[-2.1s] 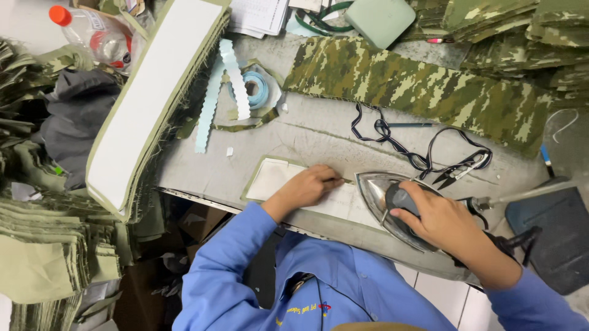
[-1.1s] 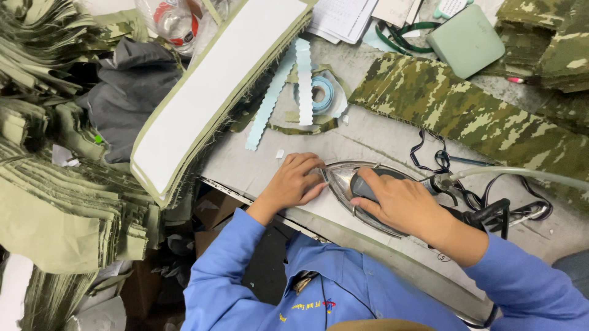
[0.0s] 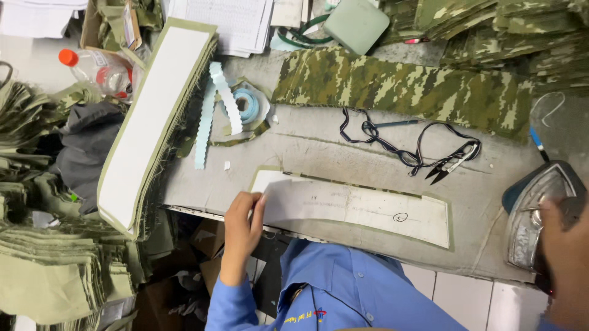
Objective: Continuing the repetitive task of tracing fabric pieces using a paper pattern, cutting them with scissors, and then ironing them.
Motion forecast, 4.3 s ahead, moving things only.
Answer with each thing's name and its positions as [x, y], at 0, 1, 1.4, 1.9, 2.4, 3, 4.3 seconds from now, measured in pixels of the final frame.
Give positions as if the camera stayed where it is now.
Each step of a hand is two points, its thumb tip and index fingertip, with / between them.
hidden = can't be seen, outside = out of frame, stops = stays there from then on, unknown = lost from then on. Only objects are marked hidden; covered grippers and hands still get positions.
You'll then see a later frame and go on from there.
white paper pattern: [352, 206] [374, 149] [374, 149] [374, 149] [374, 149] [374, 149] [353, 203]
camouflage strip with white interfacing: [352, 208] [448, 153] [420, 101] [399, 90] stops
camouflage strip with white interfacing: [152, 124] [152, 124] [152, 124] [152, 124] [140, 112] [349, 240] [355, 200]
left hand: [264, 205]/[264, 207] [352, 166]/[359, 161] [373, 71]/[355, 66] [200, 75]/[171, 63] [139, 136]/[109, 142] [288, 218]/[286, 213] [269, 186]/[261, 182]
right hand: [548, 206]/[575, 198] [424, 171]/[483, 141] [506, 124]/[554, 100] [438, 170]/[437, 159] [384, 186]/[386, 180] [413, 250]/[416, 239] [444, 235]/[447, 225]

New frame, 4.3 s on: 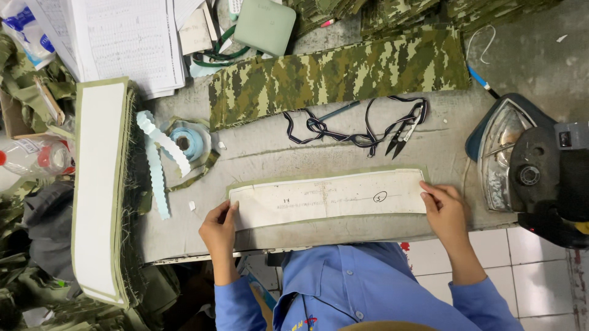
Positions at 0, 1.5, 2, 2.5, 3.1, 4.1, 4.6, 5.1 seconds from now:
steam iron: [525, 164] [525, 164] [525, 164] [525, 164] [525, 164] [506, 171] [361, 190] [291, 191]
white paper pattern: [327, 198] [351, 191] [358, 189] [349, 188] [322, 197] stops
camouflage strip with white interfacing: [327, 195] [295, 205] [297, 204] [305, 200] [317, 195] [321, 195] [309, 201] [272, 210]
thread snips with striped cord: [403, 134] [255, 156] [255, 157] [365, 151] [394, 145] [396, 125] stops
left hand: [237, 211]/[230, 209] [229, 208]/[230, 204] [228, 208]/[229, 204] [252, 202]/[245, 193] [377, 175]/[379, 173] [377, 185]/[382, 177] [297, 195]/[308, 185] [257, 193]/[261, 186]
right hand: [423, 201]/[423, 190] [245, 185]/[249, 166] [247, 185]/[250, 166] [360, 179]/[363, 156] [389, 174]/[392, 152] [525, 166]/[547, 153] [373, 198]/[375, 168] [315, 199]/[314, 170]

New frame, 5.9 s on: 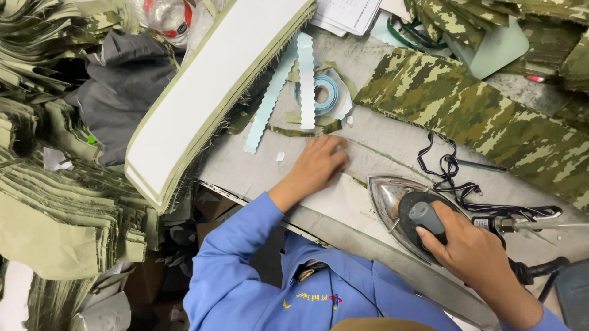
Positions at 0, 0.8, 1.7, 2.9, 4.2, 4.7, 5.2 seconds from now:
steam iron: [416, 215] [388, 201] hidden [572, 281] [572, 281] hidden hidden
white paper pattern: [354, 207] [354, 207] [384, 220] [459, 192] [449, 190] [433, 182] [433, 182]
camouflage strip with white interfacing: [354, 209] [358, 225] [424, 241] [439, 250] [567, 137] stops
bundle of curved camouflage pieces: [446, 20] [446, 20] [446, 20] [446, 20] outside outside outside
left hand: [348, 174]/[347, 168] [352, 204]/[347, 181] [335, 198]/[330, 188] [339, 202]/[328, 183] outside outside outside
right hand: [425, 238]/[436, 212] [391, 224]/[397, 200] unknown

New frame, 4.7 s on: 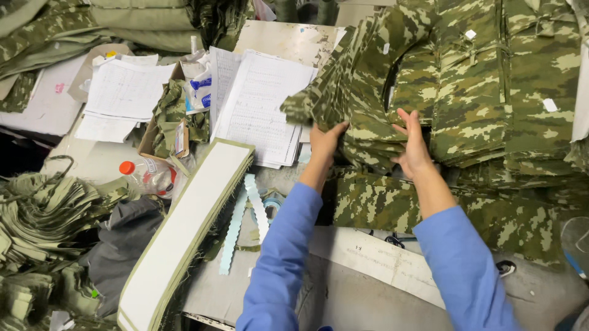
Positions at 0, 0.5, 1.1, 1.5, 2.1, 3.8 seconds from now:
bundle of curved camouflage pieces: [361, 87] [353, 92] [353, 82] [312, 133] outside [160, 244]
left hand: [349, 124]/[332, 124] [312, 82]/[288, 87] [368, 110]/[357, 109] [288, 140]/[279, 101] outside [288, 325]/[282, 308]
right hand: [409, 114]/[401, 113] [370, 139]/[376, 122] [349, 154]/[373, 118] [343, 175]/[341, 101] [312, 268]/[301, 255] [501, 310]/[502, 261]

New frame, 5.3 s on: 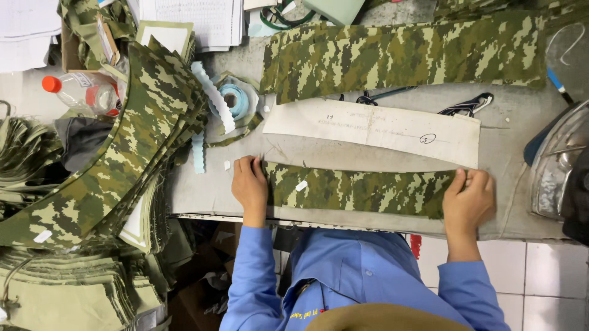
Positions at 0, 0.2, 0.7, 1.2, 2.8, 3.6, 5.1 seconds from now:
white paper pattern: [370, 127] [370, 127] [382, 130] [391, 40] stops
camouflage collar piece with white sticker: [361, 190] [366, 188] [360, 186] [360, 186] [360, 186] [360, 186] [354, 163]
left hand: [257, 164]/[255, 166] [280, 163]/[267, 151] [268, 132]/[268, 131] [344, 104]/[358, 25] [308, 327]/outside [375, 196]/[391, 184] [278, 161]/[273, 154]
right hand: [465, 175]/[468, 186] [474, 174]/[485, 173] [499, 151]/[521, 135] [414, 95]/[418, 31] outside/[463, 308] [421, 200]/[400, 188] [429, 170]/[433, 127]

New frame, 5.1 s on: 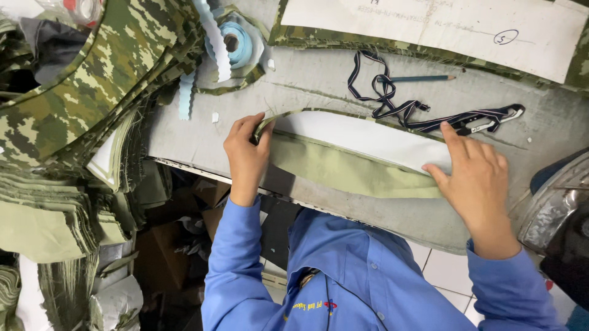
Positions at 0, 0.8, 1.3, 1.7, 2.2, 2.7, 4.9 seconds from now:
steam iron: [560, 210] [560, 210] [560, 210] [560, 210] [560, 210] [560, 210] [576, 211]
camouflage collar piece with white sticker: [352, 152] [346, 145] [345, 183] [352, 188] [362, 195] [358, 183] [351, 179]
left hand: [270, 130]/[266, 120] [261, 128]/[267, 117] [248, 162]/[232, 136] [242, 134]/[242, 147] [242, 141]/[245, 147] [251, 134]/[240, 134] [369, 196]/[395, 182]
right hand: [428, 175]/[447, 130] [427, 163]/[437, 132] [466, 215]/[494, 194] [473, 200]/[466, 204] [501, 202]/[491, 210] [475, 180]/[477, 190] outside

